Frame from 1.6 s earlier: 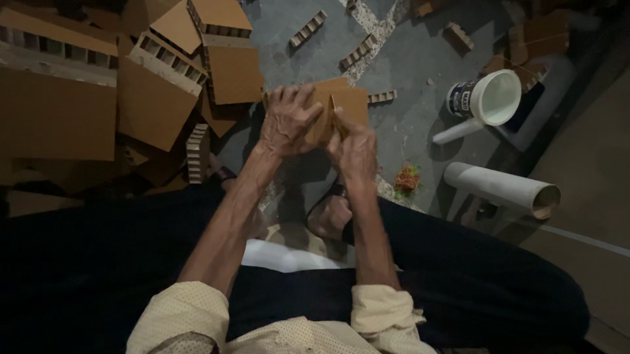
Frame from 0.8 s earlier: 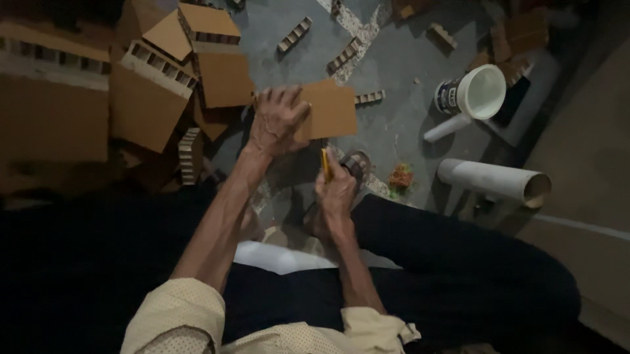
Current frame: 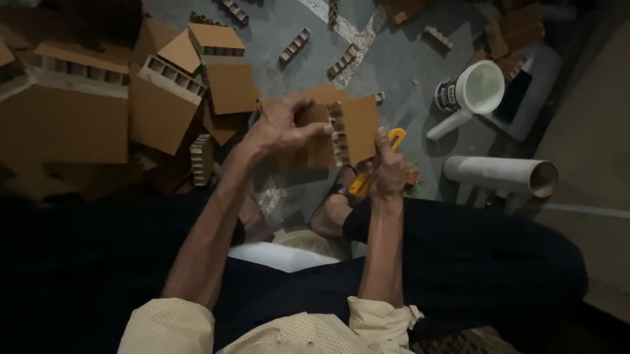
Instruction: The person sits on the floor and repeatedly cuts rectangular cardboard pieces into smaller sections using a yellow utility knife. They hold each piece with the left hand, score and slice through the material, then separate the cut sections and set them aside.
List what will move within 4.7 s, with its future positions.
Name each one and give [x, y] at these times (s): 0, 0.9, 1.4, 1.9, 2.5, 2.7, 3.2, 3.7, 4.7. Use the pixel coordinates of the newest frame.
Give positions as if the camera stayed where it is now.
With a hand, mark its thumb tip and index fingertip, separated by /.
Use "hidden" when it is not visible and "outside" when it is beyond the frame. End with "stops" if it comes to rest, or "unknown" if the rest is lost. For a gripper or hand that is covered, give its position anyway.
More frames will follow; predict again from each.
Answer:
yellow utility knife: [379, 160] [370, 137] [429, 139] [371, 152] [318, 118] [311, 114] [310, 109] [315, 139] [320, 118]
brown honeycomb cardboard piece: [330, 135] [322, 145] [309, 139] [68, 96] stops
brown honeycomb cardboard piece: [300, 96] [300, 96] [300, 96] [300, 96] [305, 115] [300, 112] [303, 109] [305, 110] [299, 115]
narrow honeycomb cardboard strip: [338, 135] [345, 125] [413, 133] [402, 145] [392, 155] stops
left hand: [328, 130]/[313, 103] [335, 144]/[333, 128] [318, 127]/[322, 102] [3, 67]/outside [292, 122]/[291, 85] [292, 140]/[286, 89] [292, 131]/[288, 87] [293, 131]/[289, 88] [299, 149]/[301, 104]
right hand: [384, 130]/[368, 141] [347, 127]/[349, 129] [426, 121]/[413, 134] [361, 145]/[365, 137] [318, 127]/[324, 106] [314, 124]/[318, 105] [314, 119]/[313, 103] [319, 146]/[315, 137] [322, 130]/[325, 108]

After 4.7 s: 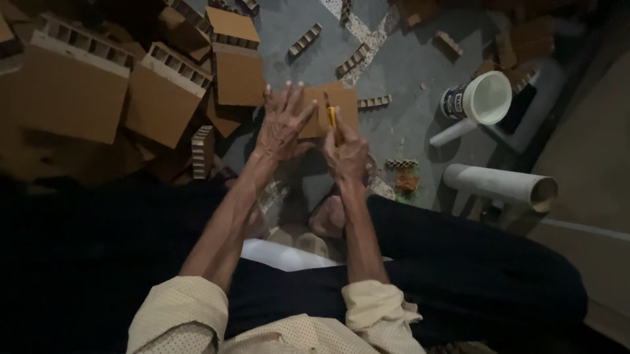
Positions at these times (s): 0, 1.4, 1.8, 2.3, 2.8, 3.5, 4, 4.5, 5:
yellow utility knife: [333, 118] [330, 110] [327, 105] [330, 137] [337, 159] [330, 115] [328, 109] [330, 145] [329, 161]
left hand: [307, 146]/[314, 101] [308, 137]/[314, 102] [308, 132]/[316, 100] [313, 133]/[314, 100] [311, 138]/[314, 104] stops
right hand: [334, 130]/[339, 107] [332, 120]/[333, 101] [331, 116]/[329, 98] [337, 154]/[331, 129] [339, 174]/[334, 159] [332, 125]/[337, 103] [335, 110]/[329, 109] [328, 154]/[331, 132] [327, 167]/[331, 151]

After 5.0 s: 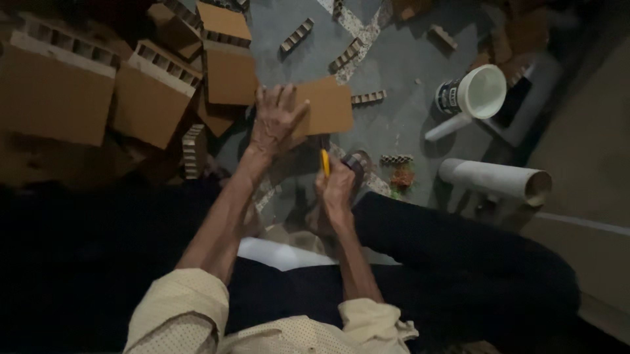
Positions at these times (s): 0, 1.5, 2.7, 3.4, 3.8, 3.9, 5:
yellow utility knife: [325, 162] [376, 142] [354, 150] [400, 91] [366, 117] stops
brown honeycomb cardboard piece: [307, 111] [333, 145] [59, 95] stops
brown honeycomb cardboard piece: hidden [308, 103] [308, 103] [306, 109] [310, 111] [309, 112] [314, 115]
left hand: [304, 140]/[307, 104] [345, 137]/[345, 116] [28, 70]/outside [289, 120]/[266, 73] [291, 119]/[260, 113] [289, 120]/[262, 112] [291, 116]/[267, 99]
right hand: [323, 169]/[327, 153] [357, 124]/[363, 126] [347, 122]/[344, 140] [370, 56]/[411, 25] [345, 110]/[359, 115] [343, 106]/[354, 110] [348, 104]/[366, 98]

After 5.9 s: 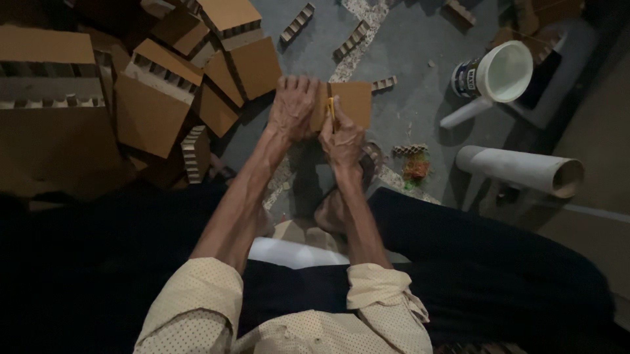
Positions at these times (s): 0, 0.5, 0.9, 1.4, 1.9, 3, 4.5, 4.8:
yellow utility knife: [332, 109] [329, 101] [329, 102] [330, 128] [326, 160] [336, 110] [332, 100] [333, 113]
left hand: [305, 125]/[312, 82] [302, 124]/[312, 84] [301, 123]/[311, 83] [305, 121]/[313, 80] [310, 137]/[317, 78] [315, 131]/[323, 89] [318, 124]/[323, 90] [314, 132]/[318, 88]
right hand: [332, 116]/[337, 98] [331, 106]/[336, 89] [330, 106]/[335, 89] [336, 125]/[326, 131] [319, 173]/[323, 161] [337, 122]/[343, 97] [336, 110]/[336, 88] [338, 121]/[335, 100]

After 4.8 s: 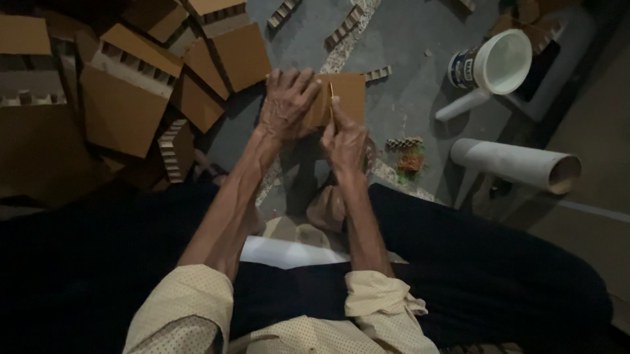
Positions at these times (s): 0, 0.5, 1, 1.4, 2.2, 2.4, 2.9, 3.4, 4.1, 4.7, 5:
yellow utility knife: [333, 108] [334, 134] [327, 170] [349, 108] [334, 104] [333, 136] [337, 162] [327, 118] [327, 148] [407, 173] [367, 191]
brown honeycomb cardboard piece: [319, 99] [320, 101] [317, 97] [322, 105] [321, 104] [322, 106] [322, 102] [318, 108] [320, 107] [369, 135] [355, 138]
narrow honeycomb cardboard strip: hidden hidden hidden hidden hidden hidden hidden hidden hidden [358, 122] [377, 135]
left hand: [312, 127]/[317, 82] [310, 127]/[317, 82] [310, 127]/[317, 83] [311, 127]/[320, 89] [311, 128]/[319, 87] [312, 123]/[320, 87] [309, 139]/[320, 88] [302, 128]/[312, 64] [300, 120]/[313, 61] [364, 157]/[350, 73] [377, 116]/[359, 94]
right hand: [337, 117]/[334, 95] [337, 147]/[337, 120] [331, 165]/[328, 163] [347, 119]/[353, 92] [340, 106]/[334, 99] [338, 140]/[331, 130] [338, 171]/[343, 150] [327, 121]/[333, 97] [327, 159]/[330, 140] [422, 130]/[400, 134] [390, 132]/[370, 138]

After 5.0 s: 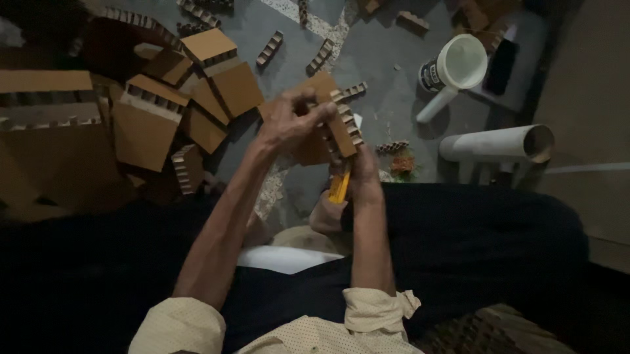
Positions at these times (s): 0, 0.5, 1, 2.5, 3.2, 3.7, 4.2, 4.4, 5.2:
yellow utility knife: [343, 180] [358, 136] [359, 150] [360, 142] [349, 108] [336, 145] [339, 118] [297, 117] [294, 110]
brown honeycomb cardboard piece: [317, 128] [312, 142] [295, 143] [17, 116] stops
brown honeycomb cardboard piece: [295, 96] [295, 96] [295, 96] [308, 90] [293, 108] [289, 121] [290, 116] stops
narrow honeycomb cardboard strip: [341, 128] [338, 125] [345, 150] hidden hidden hidden hidden hidden hidden
left hand: [333, 108]/[320, 96] [336, 129]/[322, 117] [312, 135]/[308, 103] [288, 112]/[281, 92] [271, 115]/[249, 125] [265, 116]/[247, 112] [282, 130]/[254, 102] [280, 127]/[275, 88] [278, 133]/[273, 93]
right hand: [353, 124]/[337, 133] [340, 121]/[346, 121] [350, 148]/[364, 160] [354, 118]/[361, 112] [324, 104]/[347, 99] [318, 130]/[330, 143] [330, 124]/[337, 111] [303, 125]/[302, 104] [297, 104]/[291, 105]

